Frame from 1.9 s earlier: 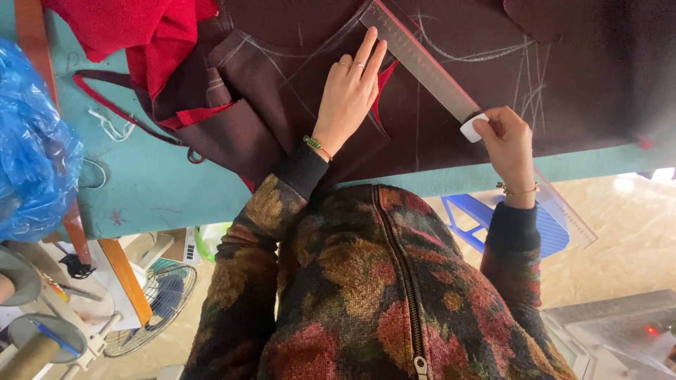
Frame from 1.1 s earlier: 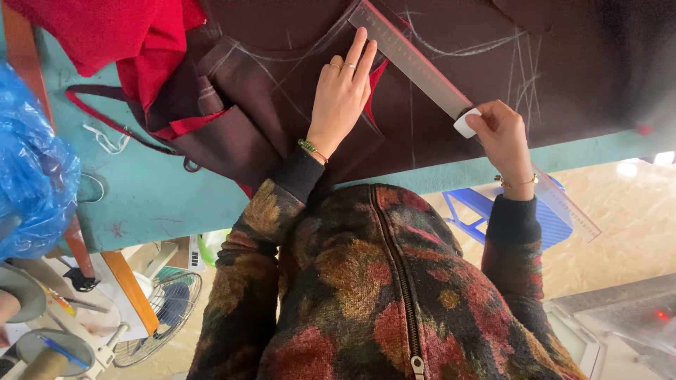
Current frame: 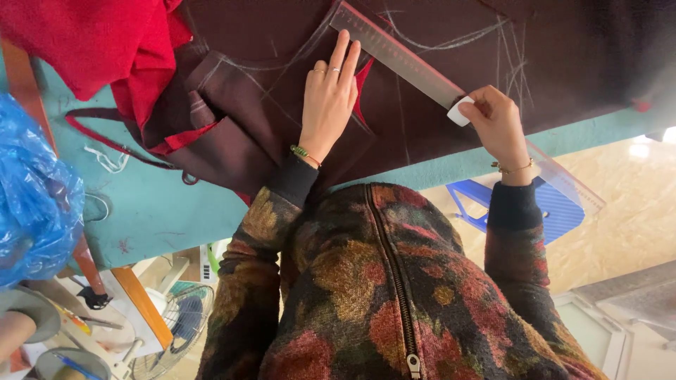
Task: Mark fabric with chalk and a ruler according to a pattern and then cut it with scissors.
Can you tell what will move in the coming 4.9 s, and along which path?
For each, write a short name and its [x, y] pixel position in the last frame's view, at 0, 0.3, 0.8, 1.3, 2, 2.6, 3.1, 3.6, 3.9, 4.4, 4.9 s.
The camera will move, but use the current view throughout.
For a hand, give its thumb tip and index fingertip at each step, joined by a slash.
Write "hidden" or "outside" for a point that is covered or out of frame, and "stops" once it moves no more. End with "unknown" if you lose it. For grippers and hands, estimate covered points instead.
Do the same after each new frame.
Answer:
long clear ruler with red scale: [465, 107] [473, 119] [577, 57] outside [445, 28] [356, 108] [275, 208] [312, 119] [379, 103] [301, 89] [340, 46]
white tailor's chalk: [459, 112] [479, 133] [575, 93] [664, 15] [408, 25] [348, 117] [350, 194] [325, 182] [340, 180] [327, 208] [354, 187]
cut maroon garment piece: [248, 111] [248, 111] [253, 113] [73, 188] [58, 237] stops
left hand: [352, 77]/[354, 42] [369, 124]/[362, 81] [289, 184]/[287, 184] [40, 212]/[32, 221] [247, 184]/[234, 174] [271, 204]/[257, 185] [206, 238]/[222, 221] [340, 213]/[340, 197] [287, 194]/[292, 191] [189, 124]/[177, 139] [205, 72]/[191, 79]
right hand: [464, 107]/[469, 111] [483, 128]/[485, 130] [589, 82]/[586, 91] outside/[667, 7] [408, 16]/[409, 17] [348, 112]/[347, 106] [344, 197]/[344, 188] [328, 171]/[328, 173] [345, 164]/[341, 177] [327, 202]/[323, 197] [356, 177]/[357, 171]

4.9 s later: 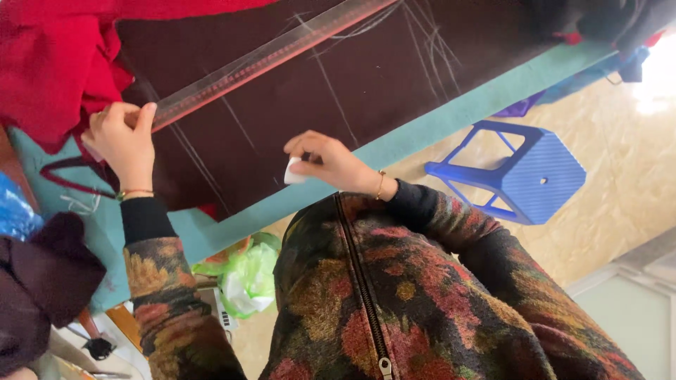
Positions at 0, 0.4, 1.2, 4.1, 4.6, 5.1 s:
long clear ruler with red scale: [269, 58] [288, 51] [275, 63] [272, 47] [274, 46] [268, 82]
white tailor's chalk: [295, 171] [386, 34] [379, 46] [392, 29] [392, 30] [403, 14]
left hand: [151, 106]/[140, 115] [147, 112]/[137, 121] [143, 120]/[129, 123] unknown
right hand: [294, 161]/[294, 156] [393, 22]/[399, 10] [388, 37]/[394, 5] [394, 16]/[399, 12] [394, 17]/[400, 14] [411, 6]/[402, 2]

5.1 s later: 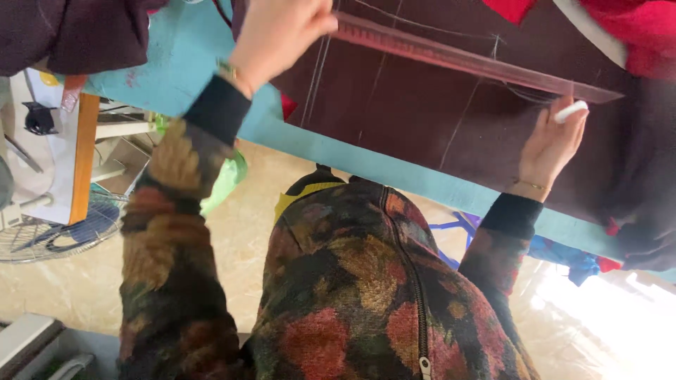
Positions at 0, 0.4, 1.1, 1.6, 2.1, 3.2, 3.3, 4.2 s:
long clear ruler with red scale: [454, 58] [491, 93] [313, 61] [335, 44] [346, 43] [343, 44] [344, 44] [324, 132]
white tailor's chalk: [570, 112] [552, 84] [376, 92] [363, 19] [366, 27] stops
left hand: [334, 18]/[309, 29] [334, 157]/[323, 160] [295, 140]/[292, 112] [315, 139]/[306, 115] [326, 155]/[311, 129] [319, 155]/[317, 134] [320, 154]/[316, 133] [371, 116]/[344, 95]
right hand: [585, 113]/[577, 103] [568, 78]/[541, 63] [380, 78]/[378, 89] [370, 14]/[375, 19] [369, 23]/[365, 16] [370, 28]/[362, 15] [371, 27]/[365, 17] [373, 23]/[369, 14]

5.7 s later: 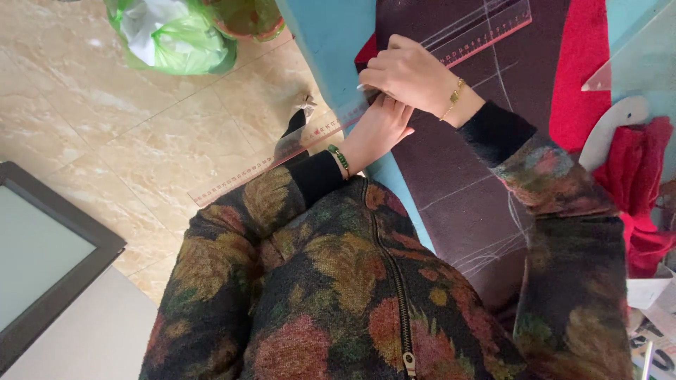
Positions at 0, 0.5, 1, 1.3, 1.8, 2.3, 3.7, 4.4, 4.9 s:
long clear ruler with red scale: [354, 111] [353, 107] [376, 90] [397, 76] [404, 18] [508, 84] [664, 160] stops
white tailor's chalk: hidden [497, 9] [484, 71] [461, 137] [441, 144] [415, 160] [566, 200] [487, 287] [491, 293]
left hand: [412, 130]/[412, 94] [414, 137]/[418, 83] [411, 136]/[418, 82] [380, 106]/[391, 78] [331, 80]/[319, 71] [365, 108]/[360, 99] [450, 216]/[479, 194] [454, 244]/[490, 238] [457, 221]/[489, 203]
right hand: [362, 73]/[375, 84] [491, 16]/[493, 27] [485, 73]/[492, 73] [463, 137]/[466, 138] [441, 144]/[444, 145] [414, 155]/[407, 155] [557, 202]/[560, 199] [486, 284]/[492, 287] [602, 279]/[638, 294]

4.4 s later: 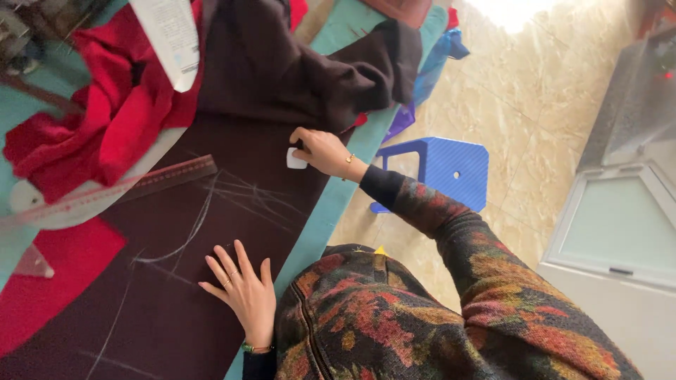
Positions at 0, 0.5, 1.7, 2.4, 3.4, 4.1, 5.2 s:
bunched red fleece fabric: [106, 111] [106, 111] [172, 136] [133, 127] [123, 144] stops
white printed paper pattern: [171, 37] [171, 37] [238, 54] hidden hidden hidden hidden
left hand: [267, 261]/[236, 242] [245, 275]/[206, 270] [242, 274]/[207, 267] [241, 274]/[206, 270] [236, 285]/[198, 284] [242, 311]/[207, 309] [259, 292]/[232, 285]
right hand: [295, 153]/[295, 141] [184, 124]/[163, 86] [245, 154]/[237, 154] [131, 72]/[134, 62] [211, 189]/[186, 168] outside [315, 15]/[324, 23]

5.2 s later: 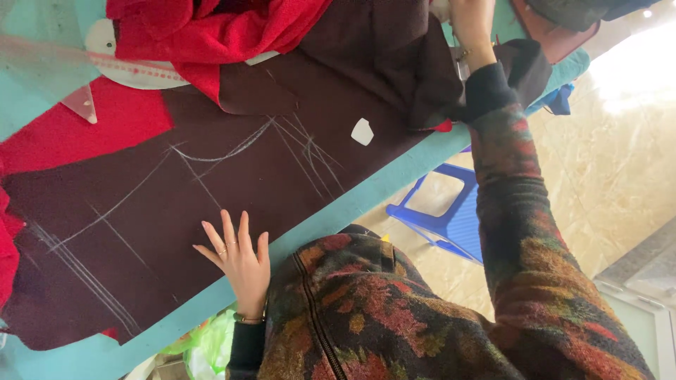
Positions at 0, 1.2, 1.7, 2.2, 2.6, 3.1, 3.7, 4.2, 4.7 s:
large chalk-marked maroon fabric: [290, 158] [290, 158] [290, 158] [290, 158] [290, 158] [290, 158] [290, 158] [274, 144] [287, 148]
short whitish ruler: hidden hidden hidden hidden hidden [462, 34] outside [513, 4] [513, 4]
left hand: [266, 232]/[245, 214] [144, 310]/[106, 310] outside unknown
right hand: outside/[463, 8] [379, 9]/[392, 19] [101, 335]/[52, 314] [93, 319]/[64, 303] [189, 218]/[171, 194] [433, 82]/[465, 49] [482, 24]/outside [417, 36]/[436, 14] [474, 51]/[486, 34]

